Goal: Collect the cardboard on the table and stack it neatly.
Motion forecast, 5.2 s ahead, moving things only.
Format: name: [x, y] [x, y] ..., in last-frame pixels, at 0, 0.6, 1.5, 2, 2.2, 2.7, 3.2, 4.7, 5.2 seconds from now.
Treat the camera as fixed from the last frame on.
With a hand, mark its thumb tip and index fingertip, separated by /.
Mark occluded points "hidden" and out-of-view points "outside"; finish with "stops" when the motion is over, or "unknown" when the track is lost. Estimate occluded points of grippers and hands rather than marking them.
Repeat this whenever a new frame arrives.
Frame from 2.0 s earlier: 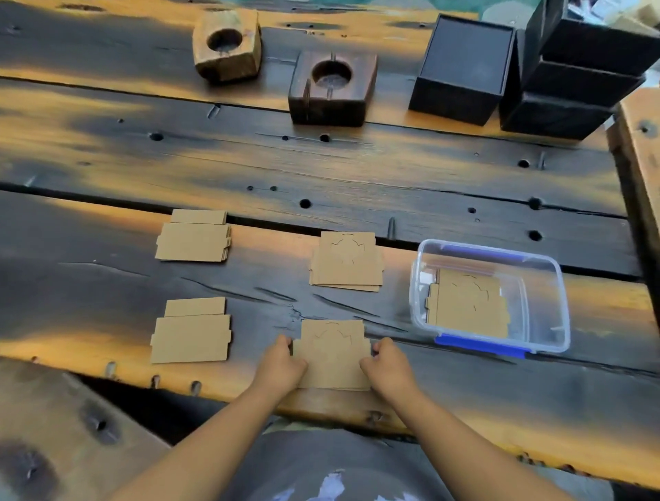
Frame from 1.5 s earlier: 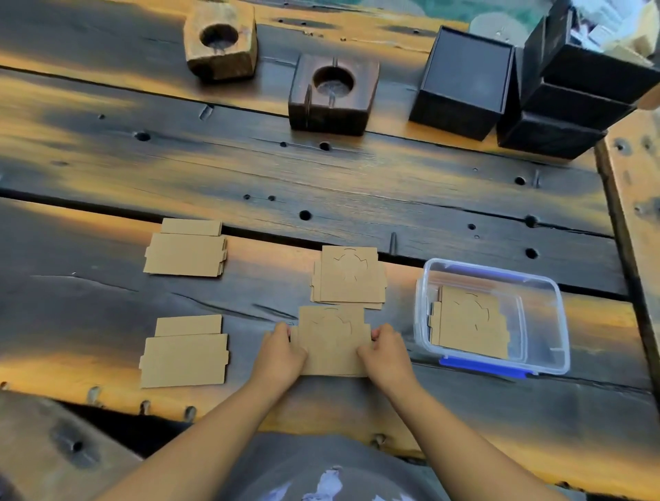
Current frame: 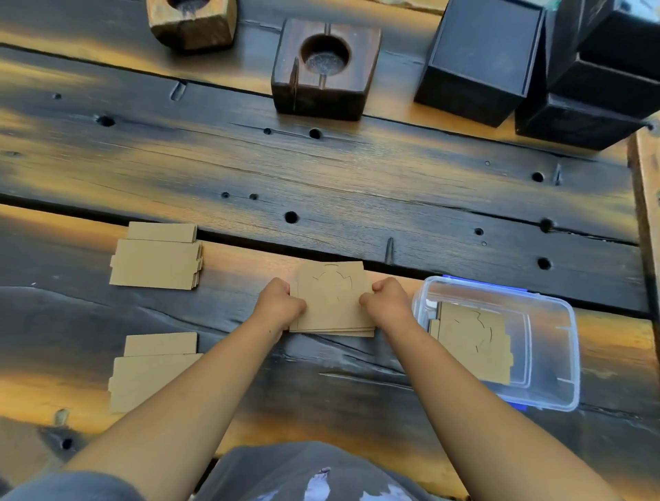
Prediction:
brown die-cut cardboard stack: [331, 296] [221, 371] [141, 376] [149, 380] [147, 372] [121, 272] [142, 252] [254, 339] [423, 416]
left hand: [304, 306]/[297, 297] [191, 396]/[193, 375] [112, 390]/[127, 368] [127, 390]/[122, 383] [121, 385]/[116, 374] [95, 290]/[101, 274] [116, 267]/[128, 253] [237, 335]/[220, 315] [391, 396]/[367, 366]
right hand: [365, 296]/[372, 289] [266, 355]/[264, 351] [183, 378]/[177, 370] [195, 378]/[191, 378] [202, 366]/[200, 360] [178, 287]/[183, 275] [191, 265]/[191, 258] [286, 350]/[311, 339] [447, 423]/[470, 402]

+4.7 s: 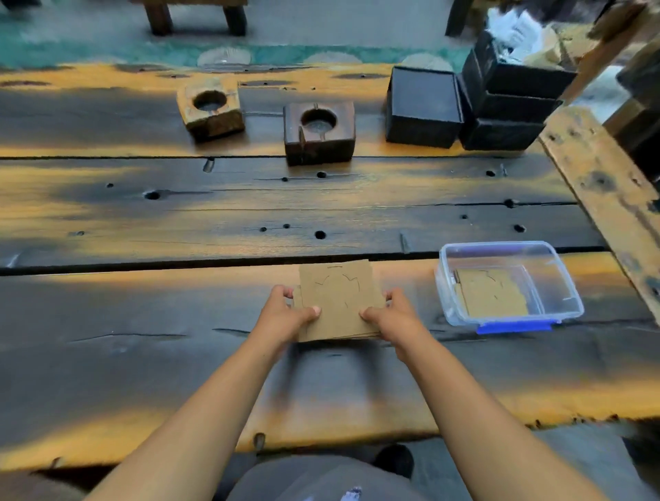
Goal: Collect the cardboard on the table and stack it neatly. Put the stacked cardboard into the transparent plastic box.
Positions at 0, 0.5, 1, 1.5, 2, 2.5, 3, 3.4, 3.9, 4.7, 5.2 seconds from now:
brown die-cut cardboard stack: [338, 300] [480, 311] [498, 270] [519, 269] [509, 286] [502, 290] [502, 291] [502, 294] [499, 297] [513, 292] [528, 284]
left hand: [319, 308]/[300, 298] [453, 313]/[427, 300] [468, 277]/[447, 264] [489, 281]/[475, 271] [488, 298]/[470, 295] [480, 292]/[454, 277] [492, 298]/[460, 287] [485, 299]/[459, 289] [470, 303]/[454, 293] [473, 290]/[463, 285] [622, 329]/[609, 327]
right hand: [359, 311]/[375, 301] [499, 323]/[508, 311] [517, 286]/[519, 277] [535, 280]/[536, 272] [521, 298]/[524, 290] [511, 299]/[511, 283] [505, 295]/[505, 285] [511, 303]/[512, 294] [507, 303]/[509, 290] [534, 299]/[534, 287] outside

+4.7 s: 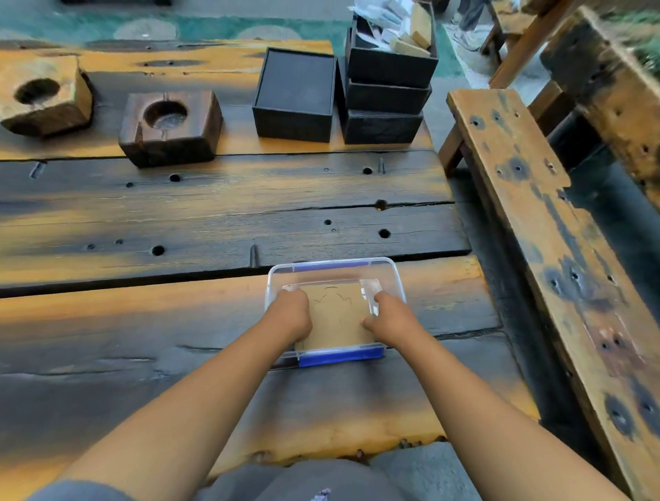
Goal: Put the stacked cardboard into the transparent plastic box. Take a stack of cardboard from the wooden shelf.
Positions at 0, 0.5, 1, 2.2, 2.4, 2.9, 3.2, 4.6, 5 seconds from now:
left hand: [297, 314]/[297, 305] [413, 363]/[408, 357] outside unknown
right hand: [365, 319]/[374, 303] [474, 427]/[471, 428] outside unknown

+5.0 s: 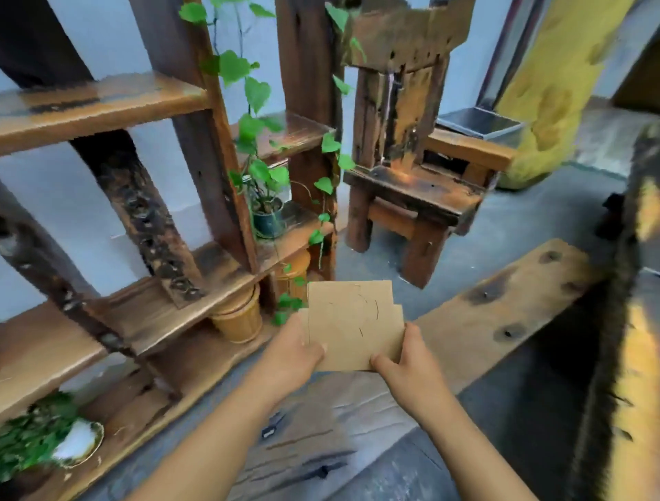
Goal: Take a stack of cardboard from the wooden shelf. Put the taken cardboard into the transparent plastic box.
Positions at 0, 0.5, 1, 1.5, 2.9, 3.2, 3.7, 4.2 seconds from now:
thick brown die-cut cardboard stack: [352, 324] outside outside outside outside outside outside outside
left hand: [322, 347]/[335, 322] [625, 456]/[623, 421] outside outside outside outside outside outside
right hand: [373, 355]/[387, 331] outside outside unknown

